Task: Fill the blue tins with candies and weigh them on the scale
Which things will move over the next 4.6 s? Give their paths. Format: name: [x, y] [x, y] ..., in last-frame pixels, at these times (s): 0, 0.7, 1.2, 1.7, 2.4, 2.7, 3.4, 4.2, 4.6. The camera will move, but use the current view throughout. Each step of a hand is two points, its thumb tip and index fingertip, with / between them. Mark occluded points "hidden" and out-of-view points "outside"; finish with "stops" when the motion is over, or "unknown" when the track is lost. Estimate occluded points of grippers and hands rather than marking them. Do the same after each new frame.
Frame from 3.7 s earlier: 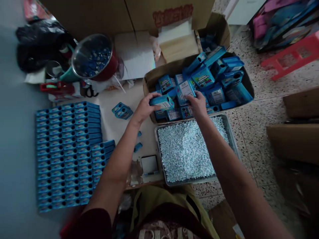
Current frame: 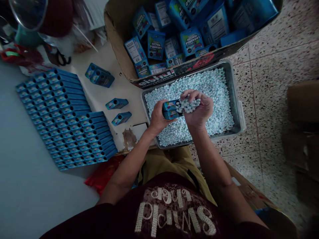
blue candy tin: [172, 114] [159, 120] [165, 116] [169, 119] [162, 117] [157, 115] [170, 119] [157, 118] [162, 119]
blue candy tin: [171, 106] [159, 111] [167, 109] [170, 112] [161, 108] [156, 107] [169, 111] [157, 110] [162, 112]
left hand: [176, 119]/[167, 103] [160, 123]/[157, 110] [164, 120]/[164, 107] [177, 126]/[172, 107] [162, 116]/[161, 104] [158, 118]/[155, 106] [172, 126]/[168, 106] [157, 124]/[155, 109] [168, 129]/[164, 108]
right hand: [207, 90]/[191, 104] [206, 122]/[207, 117] [191, 104]/[187, 105] [198, 109]/[178, 115] [184, 89]/[189, 87] [177, 94]/[178, 97] [198, 101]/[190, 104] [176, 102]/[172, 107] [197, 105]/[187, 106]

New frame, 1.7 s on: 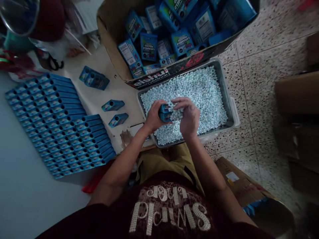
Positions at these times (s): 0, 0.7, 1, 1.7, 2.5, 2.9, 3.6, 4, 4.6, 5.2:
blue candy tin: [165, 117] [159, 116] [154, 115] [167, 117] [155, 118] [159, 117] [156, 116] [169, 107] [156, 116] [164, 117]
blue candy tin: [166, 108] [157, 105] [153, 105] [165, 107] [153, 108] [158, 108] [153, 102] [167, 96] [173, 99] [173, 99]
left hand: [174, 123]/[168, 105] [159, 114]/[157, 103] [155, 117]/[152, 105] [169, 123]/[164, 104] [154, 123]/[152, 108] [166, 126]/[160, 107] [160, 122]/[154, 102] [170, 107]/[166, 93] [164, 119]/[158, 113] [166, 122]/[165, 114]
right hand: [192, 103]/[174, 110] [178, 87]/[183, 85] [172, 92]/[173, 96] [192, 98]/[185, 101] [172, 100]/[168, 105] [191, 101]/[182, 103] [165, 114]/[170, 104] [182, 99]/[182, 103] [190, 101]/[187, 107] [185, 99]/[180, 113]

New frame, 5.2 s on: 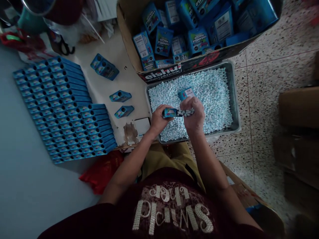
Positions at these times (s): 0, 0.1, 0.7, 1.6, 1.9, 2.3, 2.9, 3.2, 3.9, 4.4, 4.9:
blue candy tin: [170, 113] [172, 113] [164, 109] [149, 106] [167, 111] [152, 106] [132, 101] stops
blue candy tin: [187, 95] [187, 95] [187, 95] [187, 95] [187, 95] [187, 95] [198, 100] [199, 97] [172, 103] [169, 105] [132, 93]
left hand: [172, 118]/[173, 110] [172, 118]/[173, 110] [170, 113]/[164, 105] [149, 110]/[147, 102] [167, 115]/[167, 106] unknown
right hand: [199, 94]/[190, 109] [205, 94]/[192, 109] [201, 110]/[200, 112] [190, 97]/[193, 106] [179, 90]/[176, 105] [201, 100]/[203, 109] unknown

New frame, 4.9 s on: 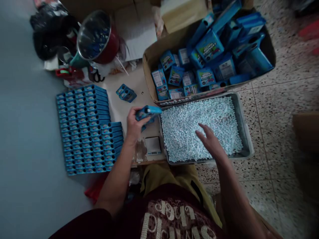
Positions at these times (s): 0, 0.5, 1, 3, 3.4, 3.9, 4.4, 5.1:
blue candy tin: [149, 119] [124, 110] hidden [126, 113] stops
blue candy tin: [175, 76] [175, 76] [181, 76] [170, 128] [185, 127] [158, 130] [160, 130] [183, 129]
blue candy tin: [159, 78] [159, 78] [162, 81] [170, 138] [181, 131] [160, 136] [160, 137] [183, 135]
right hand: [199, 132]/[198, 127] [177, 79]/[181, 70] [185, 85]/[190, 78] [183, 139]/[181, 136] [179, 136]/[187, 124] [176, 144]/[170, 138] [172, 123]/[171, 118] [213, 121]/[205, 124]

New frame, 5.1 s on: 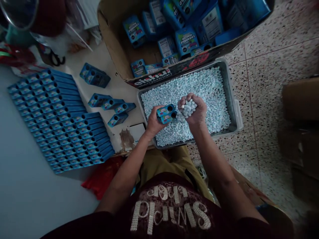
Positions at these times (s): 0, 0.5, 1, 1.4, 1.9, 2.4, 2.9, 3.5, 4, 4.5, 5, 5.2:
blue candy tin: [166, 110] [166, 111] [163, 111] [163, 110] [163, 111] [166, 106] [154, 102] [149, 106] [158, 109] [159, 106] [149, 111] [147, 110]
blue candy tin: [167, 118] [168, 118] [164, 118] [164, 117] [163, 119] [167, 114] [157, 111] [153, 114] [162, 117] [162, 114] [153, 121] [152, 120]
left hand: [170, 122]/[164, 108] [169, 122]/[167, 107] [161, 122]/[163, 108] [159, 118]/[163, 109] [165, 123]/[167, 107] [167, 116]/[170, 103] [161, 116]/[155, 101] [156, 118]/[149, 104] [161, 120]/[158, 105] [165, 119]/[158, 102] [157, 128]/[152, 108] [156, 126]/[150, 108]
right hand: [194, 95]/[187, 102] [193, 95]/[181, 106] unknown

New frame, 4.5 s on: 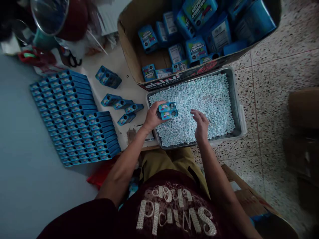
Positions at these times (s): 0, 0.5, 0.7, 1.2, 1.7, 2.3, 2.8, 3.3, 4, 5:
blue candy tin: [167, 107] [158, 112] [156, 111] [163, 112] [168, 107] [154, 109] [148, 122] [161, 101] stops
blue candy tin: [168, 115] [159, 121] [159, 120] [165, 120] [170, 115] [156, 119] [153, 130] [160, 109] [159, 117] [160, 119]
left hand: [171, 119]/[165, 103] [163, 128]/[159, 109] [163, 126]/[157, 108] [164, 122]/[163, 108] [174, 120]/[166, 104] [161, 125]/[154, 107] [155, 133]/[149, 116] [162, 112]/[154, 96] [162, 121]/[159, 114] [161, 123]/[160, 115]
right hand: [195, 112]/[191, 112] [173, 102]/[176, 96] [175, 108]/[177, 106] [170, 119]/[167, 112] [193, 113]/[194, 112] [187, 114]/[190, 108] [163, 123]/[151, 116] [170, 104]/[162, 97] [174, 118]/[175, 116] [176, 116]/[175, 110]

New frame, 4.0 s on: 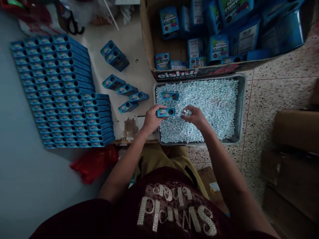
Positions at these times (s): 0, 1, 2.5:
blue candy tin: [166, 112] [166, 114] [157, 113]
left hand: [168, 118]/[166, 109] [166, 119]/[167, 111] [155, 116]/[156, 110]
right hand: [180, 116]/[181, 114] [182, 114]/[181, 109] [186, 112]/[186, 109]

